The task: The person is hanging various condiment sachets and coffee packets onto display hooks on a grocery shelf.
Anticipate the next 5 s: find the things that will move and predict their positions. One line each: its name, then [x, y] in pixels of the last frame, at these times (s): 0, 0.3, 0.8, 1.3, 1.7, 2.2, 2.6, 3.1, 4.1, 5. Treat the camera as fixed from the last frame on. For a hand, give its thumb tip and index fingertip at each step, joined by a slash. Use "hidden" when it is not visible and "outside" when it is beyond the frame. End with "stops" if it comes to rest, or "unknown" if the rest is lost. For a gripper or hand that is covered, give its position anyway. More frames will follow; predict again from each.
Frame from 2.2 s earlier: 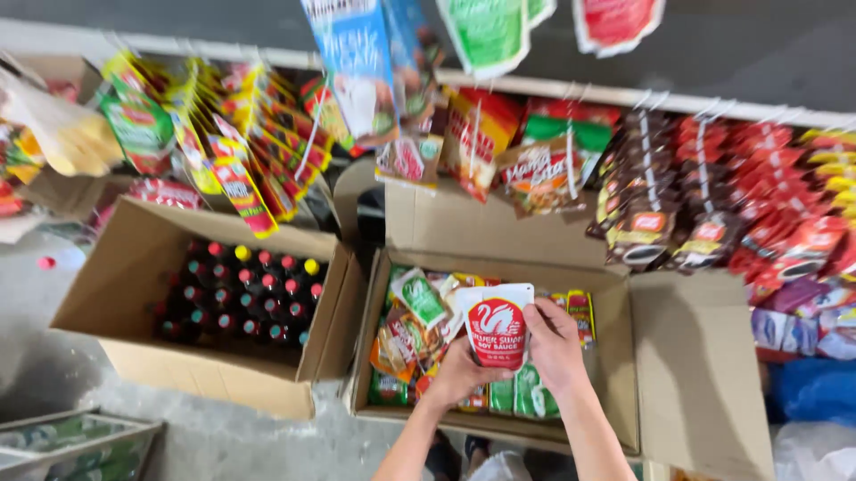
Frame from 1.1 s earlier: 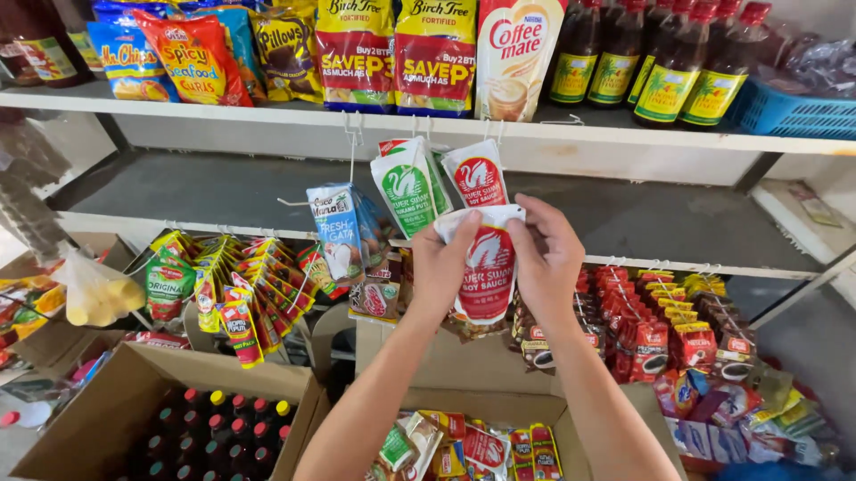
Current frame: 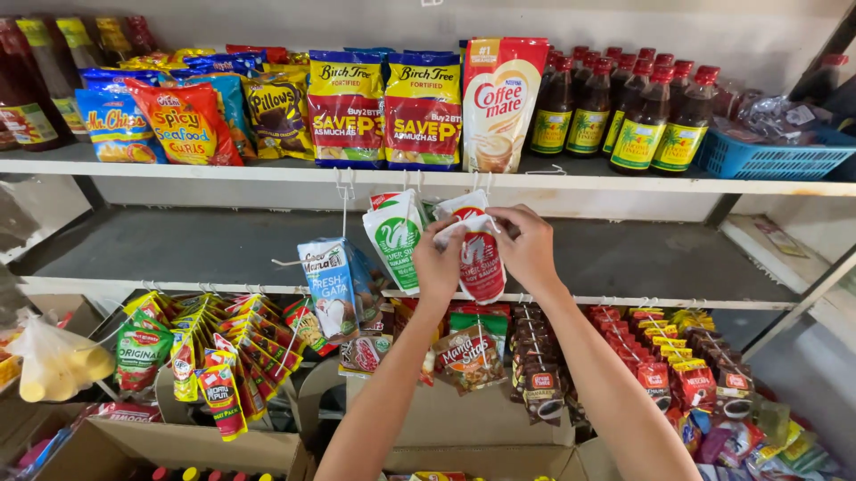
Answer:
red and white Silver Swan soy sauce pouch: [477, 258] [477, 242] [476, 232] [463, 218] [484, 234] stops
left hand: [458, 227]/[455, 221] [471, 257]/[472, 225] [483, 251]/[489, 213] [488, 260]/[487, 223] [485, 326]/[486, 292] [498, 401]/[498, 376] outside outside outside outside
right hand: [488, 223]/[488, 209] [482, 207]/[482, 195] [485, 196]/[493, 182] [480, 213]/[496, 216] [484, 290]/[493, 285] [500, 389]/[504, 385] outside outside outside outside

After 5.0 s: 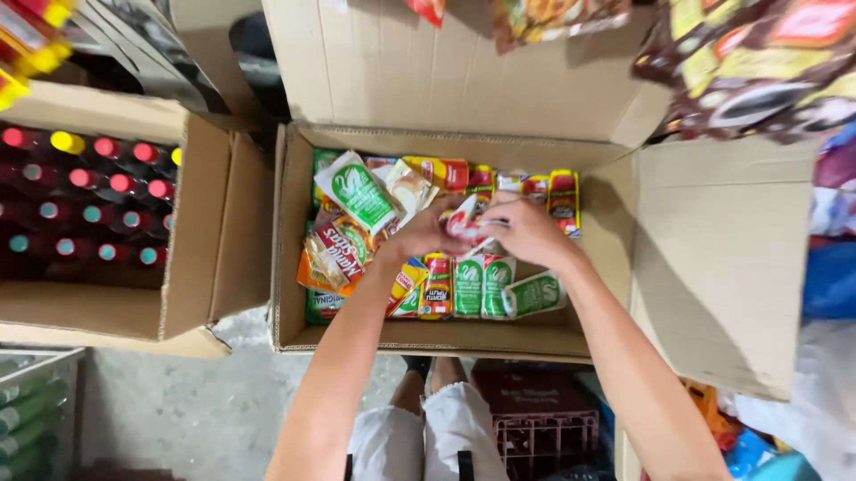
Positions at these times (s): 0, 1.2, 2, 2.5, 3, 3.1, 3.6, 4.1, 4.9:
red and white Silver Swan soy sauce pouch: [468, 223] outside hidden hidden hidden hidden hidden hidden hidden
left hand: [465, 248]/[468, 202] outside unknown
right hand: [483, 228]/[484, 220] outside unknown

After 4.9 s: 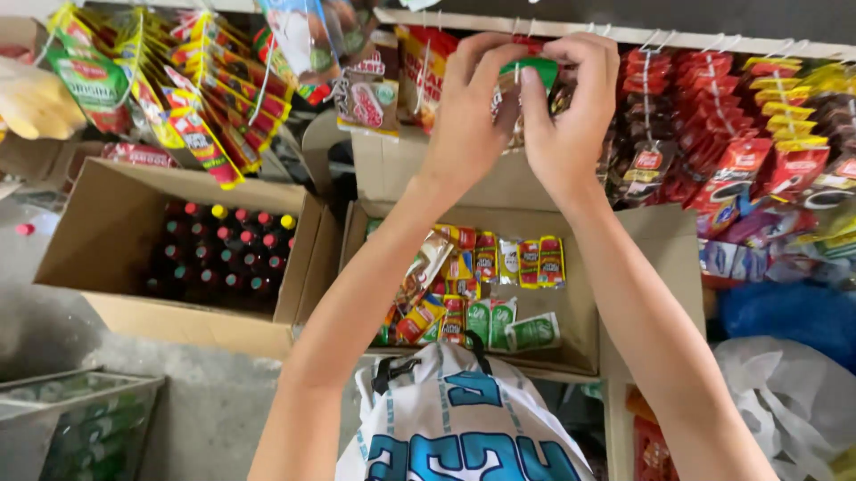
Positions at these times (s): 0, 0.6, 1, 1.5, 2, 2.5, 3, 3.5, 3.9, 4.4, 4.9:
red and yellow Datu Puti sachet: [463, 289] [463, 289] [463, 289] [463, 289] [463, 289] [450, 283] [434, 321] [443, 298] [463, 222] [526, 34] outside
left hand: [509, 95]/[519, 49] [446, 267]/[447, 249] [428, 306]/[434, 292] [433, 306]/[438, 294] [438, 295]/[441, 280] [440, 289]/[429, 265] [426, 336]/[425, 318] [438, 322]/[437, 297] [457, 263]/[455, 225] [533, 62]/[539, 18] outside
right hand: [530, 73]/[552, 52] [450, 249]/[451, 243] [450, 320]/[451, 314] [458, 307]/[459, 305] [470, 280]/[474, 276] [456, 273]/[458, 274] [438, 307]/[431, 305] [455, 277]/[456, 260] [487, 213]/[492, 199] outside outside

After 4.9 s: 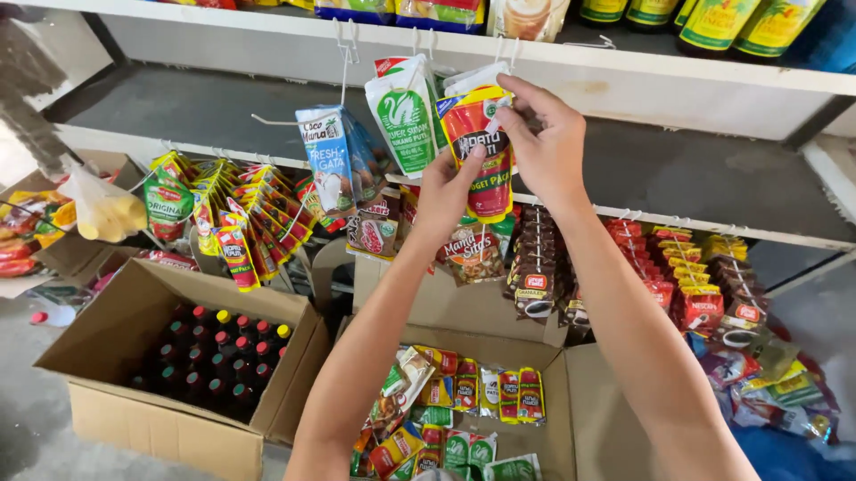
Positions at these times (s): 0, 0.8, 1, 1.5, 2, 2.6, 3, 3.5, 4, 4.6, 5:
red and yellow Datu Puti sachet: [480, 154] [473, 139] [473, 138] [479, 132] [496, 116] [494, 107] [451, 123] stops
red and yellow Datu Puti sachet: [431, 446] [431, 446] [431, 446] [431, 446] [431, 446] [431, 446] [431, 446] [431, 446] [431, 446] [431, 446] [446, 461]
left hand: [479, 150]/[485, 143] [478, 141]/[490, 139] [478, 140]/[490, 139] [481, 138]/[490, 142] [506, 147]/[513, 163] [492, 170]/[495, 184] [469, 204]/[468, 205] [456, 320]/[456, 319] [434, 410]/[433, 409] outside/[433, 477] outside
right hand: [500, 115]/[501, 81] [500, 103]/[505, 75] [499, 102]/[503, 74] [500, 97]/[510, 70] [505, 77]/[521, 72] [509, 120]/[531, 105] [492, 193]/[510, 177] [471, 329]/[478, 322] [475, 425]/[479, 423] [463, 476]/[461, 467] [452, 475]/[453, 472]

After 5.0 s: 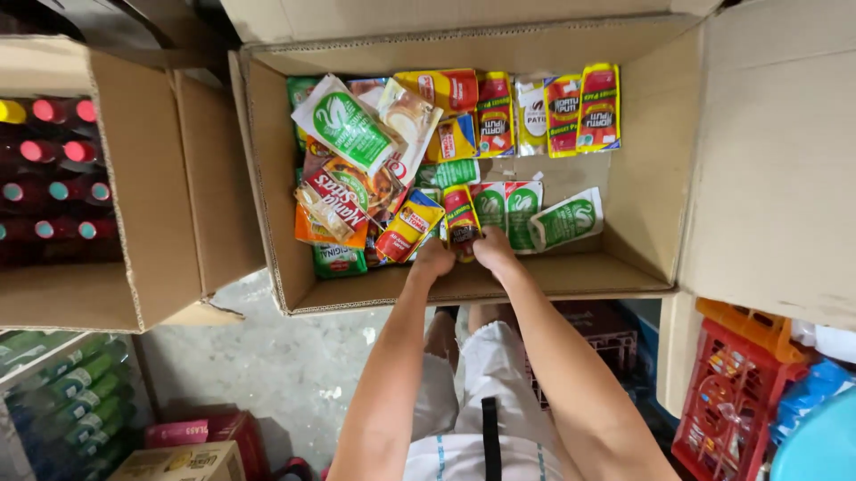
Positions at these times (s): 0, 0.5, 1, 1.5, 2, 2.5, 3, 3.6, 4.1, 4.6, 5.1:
red and yellow Datu Puti sachet: [460, 220] [462, 263] outside hidden hidden hidden hidden hidden hidden hidden hidden
left hand: [453, 249]/[444, 247] [454, 244]/[452, 231] [528, 336]/[538, 325] unknown
right hand: [473, 242]/[472, 235] [469, 243]/[471, 241] [513, 315]/[518, 273] unknown

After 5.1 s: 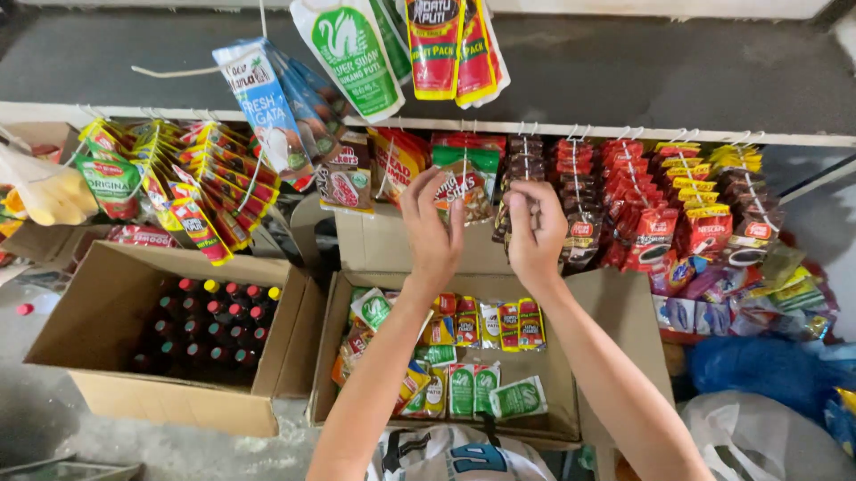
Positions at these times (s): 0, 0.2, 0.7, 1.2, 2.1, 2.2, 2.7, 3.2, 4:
red and yellow Datu Puti sachet: [467, 322] [467, 322] [467, 322] [467, 322] [467, 322] [467, 322] [472, 321] [460, 328] [442, 366]
left hand: [459, 203]/[438, 176] [468, 243]/[458, 221] [488, 328]/[480, 314] [473, 378]/[471, 374] [462, 349]/[459, 335] [461, 352]/[458, 339] [460, 351]/[461, 339] [462, 354]/[460, 326] [439, 339]/[439, 326]
right hand: [512, 199]/[515, 191] [536, 255]/[525, 247] [535, 359]/[531, 355] [489, 372]/[499, 370] [473, 335]/[480, 328] [474, 333]/[479, 330] [474, 334]/[478, 332] [465, 343]/[463, 338] [451, 382]/[462, 342]

